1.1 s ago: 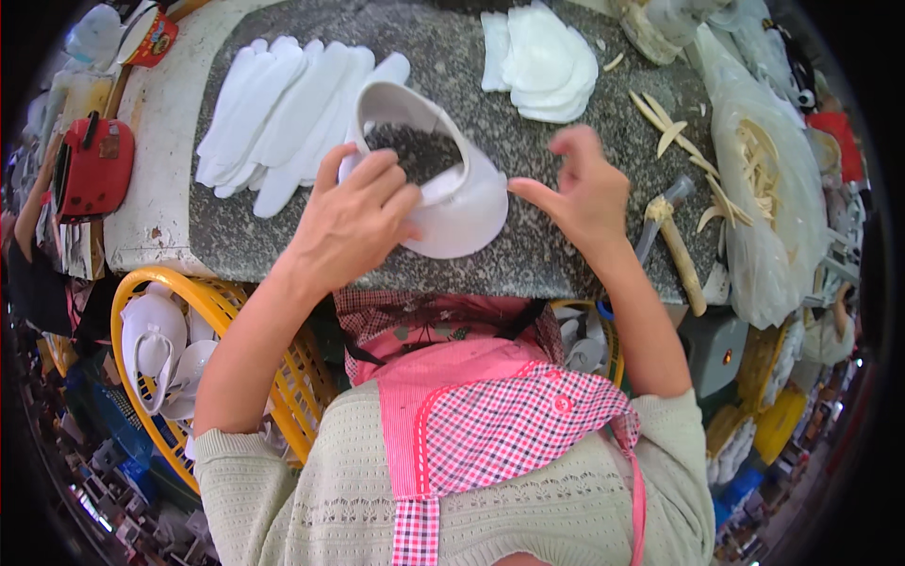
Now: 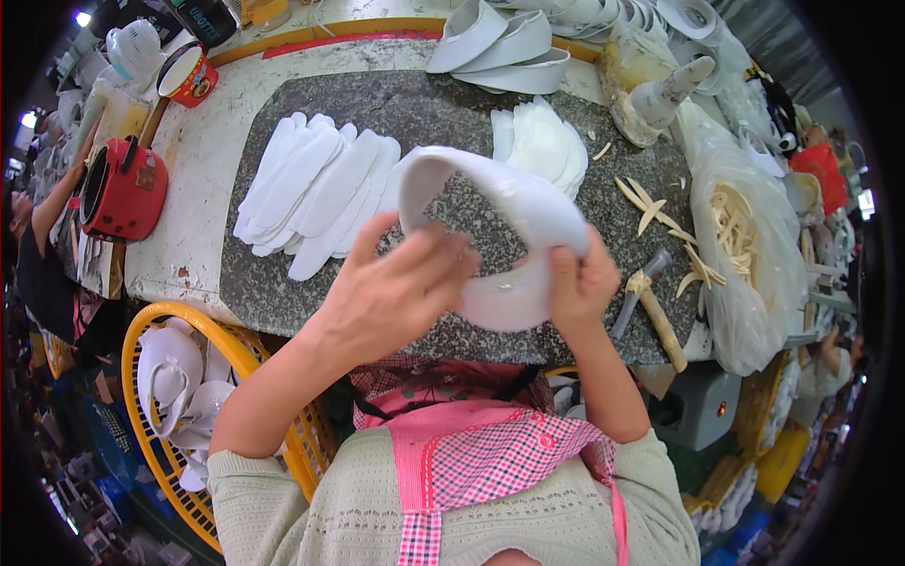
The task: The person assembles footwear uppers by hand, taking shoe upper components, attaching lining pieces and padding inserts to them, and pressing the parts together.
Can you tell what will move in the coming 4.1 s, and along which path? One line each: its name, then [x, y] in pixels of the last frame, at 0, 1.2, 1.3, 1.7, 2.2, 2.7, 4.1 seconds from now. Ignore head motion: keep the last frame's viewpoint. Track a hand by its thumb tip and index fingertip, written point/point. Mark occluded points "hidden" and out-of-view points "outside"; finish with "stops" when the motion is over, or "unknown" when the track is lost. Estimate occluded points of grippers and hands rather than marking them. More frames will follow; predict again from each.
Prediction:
white shoe upper with glitter bow: [502, 233] [534, 257] [522, 246] [517, 216] [472, 236] [498, 216] [461, 225]
left hand: [445, 294]/[450, 276] [490, 260]/[513, 198] [487, 262]/[495, 189] [504, 270]/[486, 221] [405, 192]/[413, 199] [468, 288]/[456, 253] [288, 170]/[289, 144]
right hand: [545, 244]/[544, 230] [524, 272]/[517, 235] [536, 256]/[522, 225] [542, 229]/[535, 238] [513, 217]/[510, 196] [523, 259]/[518, 242] [473, 269]/[491, 243]

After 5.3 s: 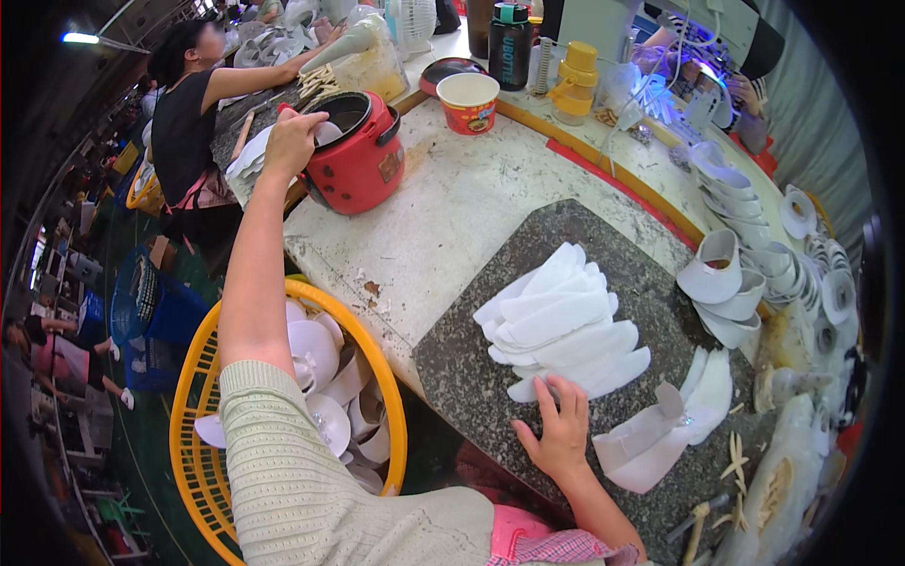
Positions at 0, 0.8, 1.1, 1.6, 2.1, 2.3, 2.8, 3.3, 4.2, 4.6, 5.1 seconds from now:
white shoe upper with glitter bow: [645, 441] [645, 441] [645, 441] [645, 441] [645, 441] [645, 441] [645, 441] [644, 442] [621, 444] [615, 423] [605, 445]
long white oval stiffener insert: [327, 133] [311, 133] [306, 133] [268, 125] [606, 47] [772, 316] [727, 481] [670, 492] hidden hidden hidden
left hand: [315, 124]/[322, 110] [348, 132]/[348, 128] [276, 131]/[278, 130] [246, 113]/[247, 113] [554, 30]/[557, 28] [759, 277]/[755, 277] [652, 475]/[681, 462] [632, 460]/[642, 439] [589, 453]/[608, 432] [578, 406]/[565, 405] [606, 432]/[592, 431]
right hand: [521, 424]/[541, 381] [521, 423]/[542, 383] [521, 422]/[540, 382] [531, 436]/[536, 416] [671, 485]/[697, 474] [696, 481]/[736, 454] [708, 493]/[709, 480] [652, 507]/[664, 501] [625, 470]/[637, 467] [620, 462]/[636, 465] [619, 462]/[635, 466]

